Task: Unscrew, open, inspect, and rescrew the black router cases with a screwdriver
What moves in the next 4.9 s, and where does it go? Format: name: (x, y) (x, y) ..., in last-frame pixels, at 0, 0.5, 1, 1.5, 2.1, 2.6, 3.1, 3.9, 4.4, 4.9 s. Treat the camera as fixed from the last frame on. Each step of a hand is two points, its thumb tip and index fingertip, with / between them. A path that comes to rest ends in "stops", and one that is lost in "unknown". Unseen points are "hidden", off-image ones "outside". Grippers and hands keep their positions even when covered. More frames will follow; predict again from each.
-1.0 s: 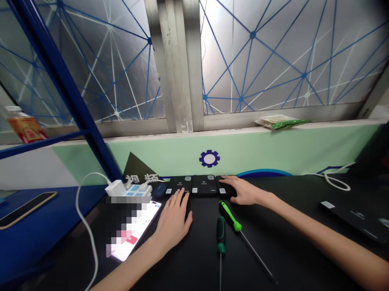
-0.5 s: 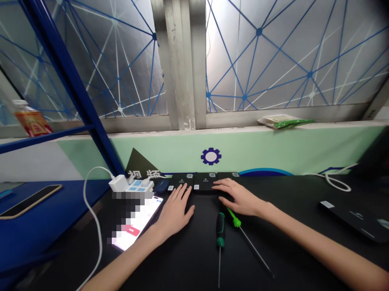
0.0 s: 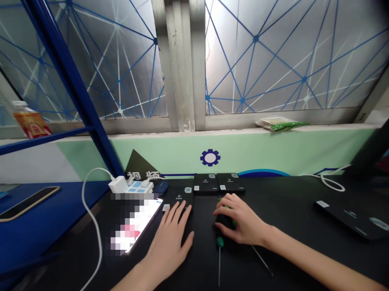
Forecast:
black router case: (179, 200) (186, 210) (189, 212) (195, 222) (195, 222) (199, 223) (200, 224) (204, 222) (205, 220) (201, 222)
dark green and black screwdriver: (220, 242) (225, 242) (225, 241) (225, 244) (228, 238) stops
left hand: (192, 231)/(193, 207) (193, 249)/(202, 223) (188, 212)/(184, 195) (186, 211)/(187, 203) (188, 212)/(188, 202) (192, 215)/(191, 205) (192, 227)/(188, 207) (195, 225)/(193, 199) (185, 206)/(194, 210) (192, 217)/(195, 208)
right hand: (219, 225)/(215, 218) (224, 227)/(217, 223) (226, 225)/(219, 223) (225, 237)/(218, 224) (230, 245)/(219, 221) (232, 231)/(222, 214) (238, 205)/(231, 201) (219, 220)/(215, 199) (223, 224)/(217, 208) (218, 251)/(211, 244)

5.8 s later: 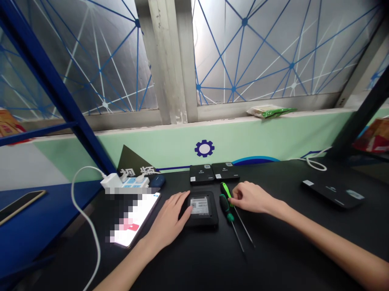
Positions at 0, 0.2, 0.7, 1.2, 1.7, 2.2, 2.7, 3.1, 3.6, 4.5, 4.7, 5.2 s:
lime green and black screwdriver: (233, 204) (233, 204) (235, 186) (223, 174) (210, 179) (210, 181) stops
right hand: (232, 200)/(243, 205) (231, 202)/(243, 206) (231, 176)/(237, 187) (226, 174)/(224, 173) (209, 179)/(207, 182) (206, 189)/(210, 190) (208, 187)/(208, 191) (205, 193)/(209, 191) (206, 191)/(211, 193) (205, 192)/(211, 192) (205, 192)/(211, 192) (207, 190)/(206, 191)

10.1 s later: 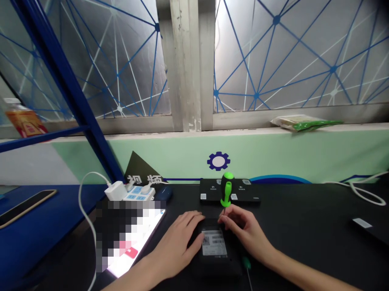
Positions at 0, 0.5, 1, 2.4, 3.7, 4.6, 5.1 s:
lime green and black screwdriver: (226, 204) (226, 206) (224, 206) (225, 204) (229, 205) (246, 202) (260, 229)
right hand: (221, 218)/(224, 225) (220, 219)/(222, 223) (219, 220)/(224, 223) (221, 221)/(222, 223) (222, 219)/(225, 222) (233, 212)/(230, 214) (240, 209)/(232, 225)

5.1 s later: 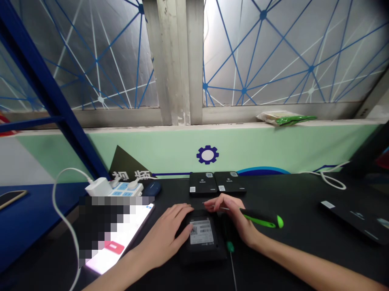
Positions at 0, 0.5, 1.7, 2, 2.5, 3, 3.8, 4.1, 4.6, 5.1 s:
black router case: (203, 235) (203, 235) (199, 248) (198, 252) (196, 256) (197, 246) stops
lime green and black screwdriver: (243, 214) (233, 211) (240, 205) (242, 205) (242, 204) (242, 203) (222, 198) (210, 200) (213, 204) (214, 204)
left hand: (191, 225)/(196, 211) (192, 225)/(197, 211) (191, 226)/(200, 213) (189, 232)/(199, 219) (192, 230)/(195, 226) (187, 221)/(192, 218) stops
right hand: (225, 197)/(218, 214) (216, 202)/(216, 213) (222, 193)/(220, 205) (227, 192)/(228, 206) (227, 192)/(227, 206) (231, 190)/(234, 207) (202, 196)/(217, 215) (190, 196)/(207, 214) (203, 218)/(210, 216) (205, 219)/(208, 223)

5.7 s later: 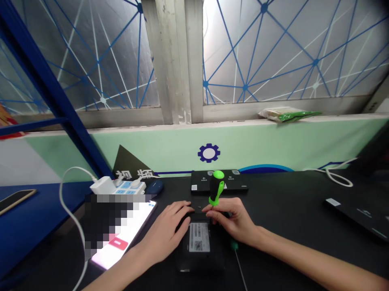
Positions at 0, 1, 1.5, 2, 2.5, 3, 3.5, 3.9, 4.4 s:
right hand: (209, 213)/(203, 216) (208, 215)/(214, 218) (208, 214)/(212, 219) (210, 213)/(208, 219) (212, 211)/(208, 221) (207, 215)/(212, 214) (209, 214)/(214, 217) (210, 212)/(211, 218) (207, 215)/(212, 214)

